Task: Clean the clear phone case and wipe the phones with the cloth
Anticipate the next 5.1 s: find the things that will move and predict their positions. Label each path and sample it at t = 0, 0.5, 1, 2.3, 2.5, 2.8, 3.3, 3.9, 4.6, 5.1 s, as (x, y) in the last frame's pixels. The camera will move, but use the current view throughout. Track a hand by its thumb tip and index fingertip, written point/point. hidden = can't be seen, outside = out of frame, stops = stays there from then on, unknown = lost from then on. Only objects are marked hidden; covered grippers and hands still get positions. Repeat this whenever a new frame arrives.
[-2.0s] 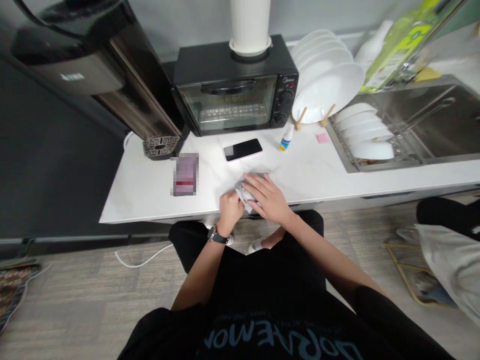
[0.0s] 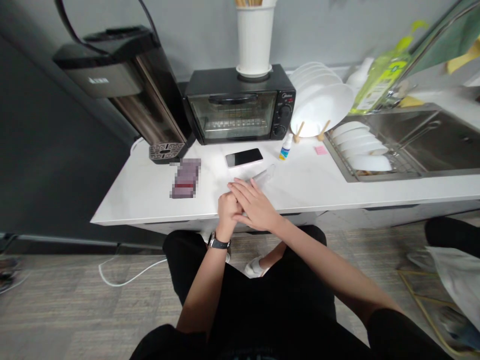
gray cleaning cloth: (259, 180) (258, 179) (262, 176) (263, 172) (251, 188) (255, 180) (264, 176) (260, 180) stops
clear phone case: hidden hidden hidden hidden hidden hidden hidden (249, 184) (258, 176) hidden
right hand: (240, 212)/(237, 184) (240, 209)/(237, 185) (241, 205)/(239, 181) (251, 191)/(255, 172) (243, 205)/(243, 182) (246, 199)/(248, 179) (244, 207)/(243, 180) (267, 189)/(262, 172) unknown

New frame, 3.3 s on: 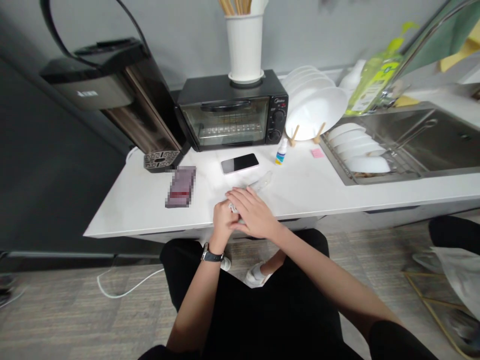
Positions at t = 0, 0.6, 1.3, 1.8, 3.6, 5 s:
gray cleaning cloth: (257, 185) (254, 189) (253, 190) (251, 191) (249, 187) (246, 191)
clear phone case: hidden (242, 194) (252, 184) hidden hidden hidden
right hand: (238, 218)/(236, 190) (262, 198)/(256, 181) unknown

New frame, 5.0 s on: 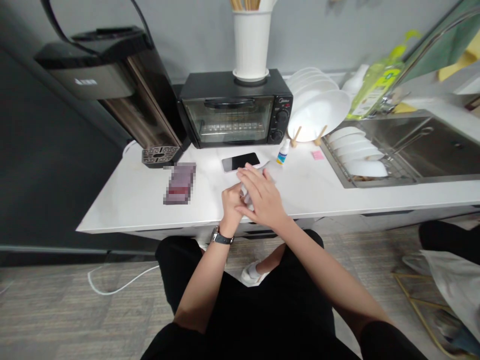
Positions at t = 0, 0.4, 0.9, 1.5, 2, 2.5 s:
gray cleaning cloth: (251, 190) (254, 190) (257, 185) (243, 190) (242, 195) (238, 195)
right hand: (241, 204)/(245, 172) (243, 203)/(250, 168) (248, 202)/(256, 162) (246, 194)/(246, 178) (242, 193)/(240, 169) (239, 184)/(236, 164)

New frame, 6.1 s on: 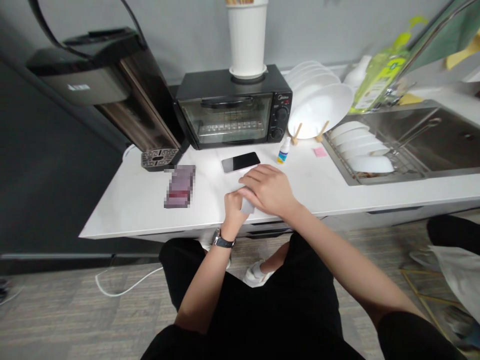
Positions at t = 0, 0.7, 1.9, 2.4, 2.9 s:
gray cleaning cloth: (247, 203) (253, 205) (264, 195) (262, 190) (261, 185)
left hand: (252, 197)/(252, 202) (251, 198)/(253, 199) (251, 196)/(258, 191) (251, 197)/(253, 201) (252, 195)/(255, 195)
right hand: (248, 188)/(246, 181) (250, 195)/(248, 187) (259, 182)/(254, 172) (248, 201)/(241, 190) (255, 188)/(247, 179)

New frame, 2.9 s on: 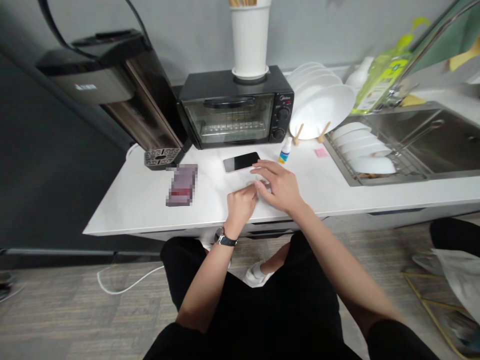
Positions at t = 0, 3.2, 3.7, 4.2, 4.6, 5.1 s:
gray cleaning cloth: (262, 185) (256, 202) (258, 202) (252, 210) (263, 188) (258, 199)
left hand: (252, 196)/(256, 195) (244, 205)/(253, 201) (249, 203)/(253, 198) (247, 203)/(247, 200) (240, 204)/(244, 211) (245, 203)/(245, 206)
right hand: (256, 189)/(248, 179) (248, 187)/(248, 182) (251, 185)/(253, 181) (240, 194)/(241, 188) (232, 201)/(237, 196) (237, 193)/(241, 194)

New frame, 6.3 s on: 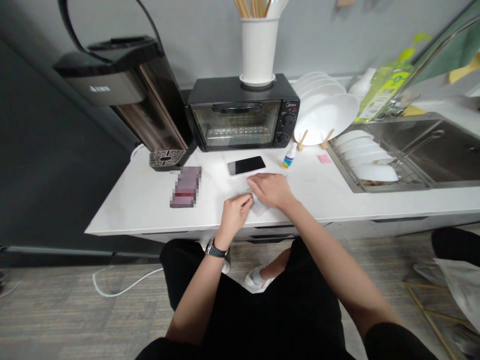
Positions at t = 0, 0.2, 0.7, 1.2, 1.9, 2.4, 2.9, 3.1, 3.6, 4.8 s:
gray cleaning cloth: (260, 203) (267, 198) (273, 196) (277, 193) (272, 191) (274, 190) (275, 195) (260, 204) (250, 200) (268, 196)
left hand: (251, 203)/(256, 202) (254, 202)/(261, 197) (257, 202)/(265, 197) (258, 202)/(265, 197) (251, 204)/(254, 202) (256, 202)/(266, 197) (255, 202)/(266, 197) (252, 204)/(261, 204) (245, 202)/(253, 203) (258, 200)/(247, 177)
right hand: (253, 184)/(255, 185) (262, 177)/(264, 180) (273, 175)/(270, 177) (276, 171)/(273, 173) (248, 189)/(251, 190) (270, 179)/(266, 181) (277, 177)/(267, 176) (256, 185)/(247, 178) (259, 201)/(251, 185) (278, 191)/(271, 184)

